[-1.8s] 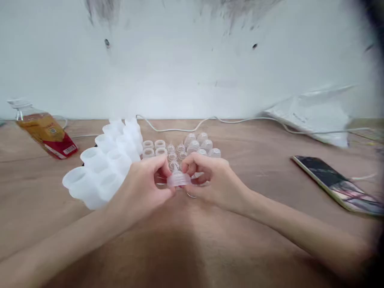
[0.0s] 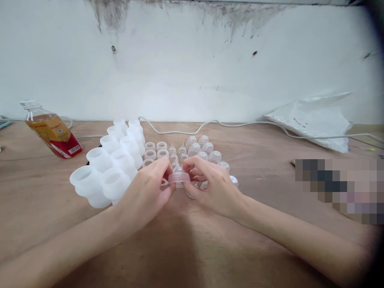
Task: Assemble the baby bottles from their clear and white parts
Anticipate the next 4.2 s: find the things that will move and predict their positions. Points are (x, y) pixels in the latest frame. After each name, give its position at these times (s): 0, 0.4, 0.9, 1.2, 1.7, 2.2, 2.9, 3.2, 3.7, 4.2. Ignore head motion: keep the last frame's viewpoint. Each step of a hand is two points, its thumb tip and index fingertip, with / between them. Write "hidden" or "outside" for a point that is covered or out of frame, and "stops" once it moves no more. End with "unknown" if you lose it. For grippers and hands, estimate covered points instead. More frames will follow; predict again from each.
white bottle body: (115, 185) (115, 185) (117, 189) (112, 199) (155, 195) (157, 198) (158, 198) (163, 185) (155, 199) (157, 190)
translucent screw ring: (179, 178) (176, 182) (185, 171) (188, 165) (188, 158) (188, 158) (187, 173) (187, 174) (192, 179) (188, 177)
clear silicone nipple: (178, 168) (179, 174) (194, 165) (196, 160) (192, 156) (197, 153) (197, 166) (197, 168) (202, 172) (200, 173)
left hand: (169, 179)/(170, 181) (167, 178)/(172, 180) (113, 184)/(99, 169) (107, 188)/(97, 180) (166, 157)/(169, 168) (181, 184)/(176, 170) (186, 191)/(179, 181) (185, 194)/(180, 174) (180, 179)/(186, 183) (183, 192)/(183, 178)
right hand: (187, 180)/(184, 173) (175, 183)/(173, 177) (192, 170)/(188, 169) (195, 166)/(189, 165) (196, 154)/(189, 159) (195, 161)/(189, 157) (194, 185)/(181, 158) (192, 185)/(182, 163) (200, 192)/(183, 166) (195, 191)/(182, 169)

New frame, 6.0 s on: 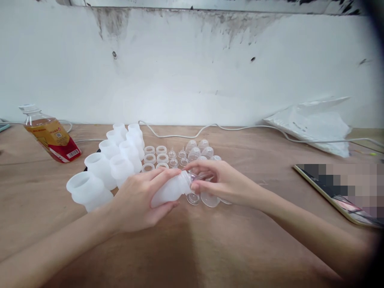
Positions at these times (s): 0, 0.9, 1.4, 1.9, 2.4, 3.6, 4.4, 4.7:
white bottle body: (165, 192) (167, 191) (171, 184) (168, 180) (162, 179) (157, 182) (161, 191) (162, 196)
translucent screw ring: (185, 182) (186, 182) (201, 172) (194, 173) (186, 167) (173, 159) (186, 170) (188, 173)
clear silicone nipple: (194, 178) (196, 180) (214, 169) (205, 171) (196, 162) (180, 151) (197, 164) (199, 167)
clear dome cap: (227, 196) (227, 196) (227, 196) (227, 196) (227, 196) (203, 147) (202, 162) (204, 166)
left hand: (175, 202)/(182, 174) (175, 200)/(181, 171) (179, 196)/(179, 172) (172, 186)/(174, 167) (167, 188)/(166, 165) (161, 176)/(165, 186) (170, 184)/(171, 190) (174, 188)/(170, 200)
right hand: (190, 191)/(185, 176) (192, 195)/(181, 173) (203, 186)/(194, 168) (191, 173)/(190, 169) (224, 184)/(222, 165) (211, 150)/(200, 141) (205, 168)/(192, 152) (208, 173)/(193, 156)

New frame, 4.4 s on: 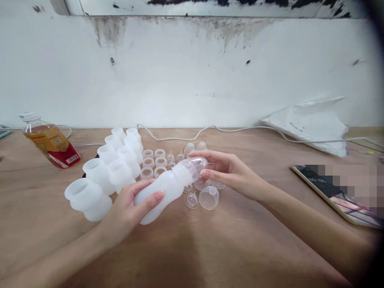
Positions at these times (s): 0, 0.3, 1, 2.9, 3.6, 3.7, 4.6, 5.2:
white bottle body: (158, 196) (159, 202) (161, 212) hidden (229, 146) stops
translucent screw ring: (182, 174) (185, 177) (188, 187) hidden (237, 134) stops
clear silicone nipple: (193, 168) (196, 171) (199, 180) hidden (242, 127) stops
clear dome cap: (197, 167) (199, 171) (200, 179) hidden (241, 127) stops
left hand: (167, 190)/(168, 195) (170, 193)/(167, 205) (173, 197)/(172, 210) (185, 249)/(190, 233) (181, 252)/(186, 229) (178, 258)/(184, 226) (175, 275)/(180, 220) (146, 223)/(163, 210)
right hand: (200, 172)/(188, 156) (203, 178)/(189, 161) (204, 190)/(189, 171) unknown

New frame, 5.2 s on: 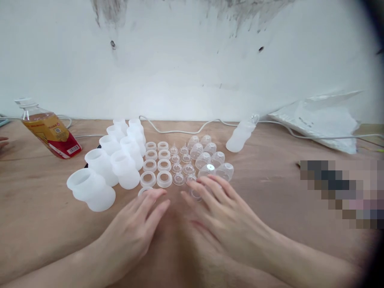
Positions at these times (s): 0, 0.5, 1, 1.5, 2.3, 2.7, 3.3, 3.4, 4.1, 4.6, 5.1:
translucent screw ring: (145, 193) (153, 201) (167, 202) (170, 183) (173, 190) (175, 185) (177, 187) (176, 189) (175, 183) (176, 186) (175, 189)
clear silicone nipple: (195, 192) (192, 198) (184, 211) (188, 178) (175, 189) (173, 184) (176, 186) (176, 188) (175, 181) (175, 175) (175, 179)
left hand: (151, 215)/(167, 202) (152, 209)/(160, 204) (163, 209)/(169, 191) (174, 192)/(171, 173) (176, 196)/(175, 178) (176, 193)/(174, 177) (175, 194)/(174, 178) (173, 185)/(174, 180) (175, 181)/(172, 182) (170, 188)/(169, 186) (169, 190)/(166, 190)
right hand: (194, 215)/(184, 194) (200, 199)/(196, 203) (195, 214)/(178, 212) (187, 181)/(178, 177) (176, 192)/(171, 187) (175, 195)/(166, 177) (179, 183)/(172, 180) (179, 183)/(173, 183) (178, 184)/(171, 182) (188, 188)/(183, 185) (185, 188)/(182, 188)

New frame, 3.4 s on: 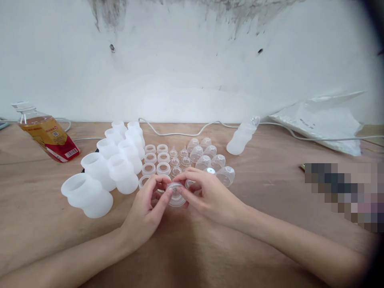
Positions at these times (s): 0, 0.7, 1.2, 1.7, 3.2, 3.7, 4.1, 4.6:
translucent screw ring: (176, 194) (174, 188) (176, 191) (174, 194) (179, 192) (172, 196) (175, 189) (174, 184)
clear silicone nipple: (176, 193) (174, 186) (174, 180) (174, 184) (179, 190) (172, 193) (175, 187) (174, 182)
left hand: (172, 190)/(173, 185) (174, 186)/(171, 187) (169, 193)/(168, 191) (168, 196)/(165, 195) (180, 195)/(172, 197) (173, 192)/(165, 198) (175, 187)/(165, 190) (175, 186)/(163, 186)
right hand: (179, 188)/(172, 188) (178, 189)/(170, 187) (188, 193)/(182, 190) (184, 193)/(181, 194) (182, 190)/(177, 193) (178, 192)/(175, 200) (177, 185)/(177, 189) (180, 183)/(174, 181)

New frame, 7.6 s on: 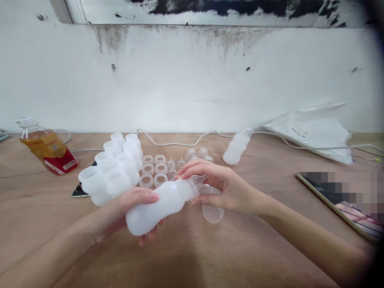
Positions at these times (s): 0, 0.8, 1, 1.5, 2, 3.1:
translucent screw ring: (190, 189) (190, 192) (189, 192) (190, 194) (186, 193) (183, 183)
clear silicone nipple: (200, 182) (199, 190) (200, 190) (200, 192) (198, 189) (195, 177)
white bottle body: (157, 207) (161, 200) (161, 199) (163, 201) (161, 200) (157, 197)
left hand: (164, 193)/(169, 214) (161, 206)/(164, 183) (162, 207)/(165, 184) (162, 209)/(165, 187) (164, 210)/(165, 187) (166, 206)/(161, 183)
right hand: (195, 206)/(181, 181) (182, 183)/(185, 193) (187, 182)/(181, 181) (184, 186)/(188, 202) (188, 206)/(176, 186) (219, 202)/(217, 195)

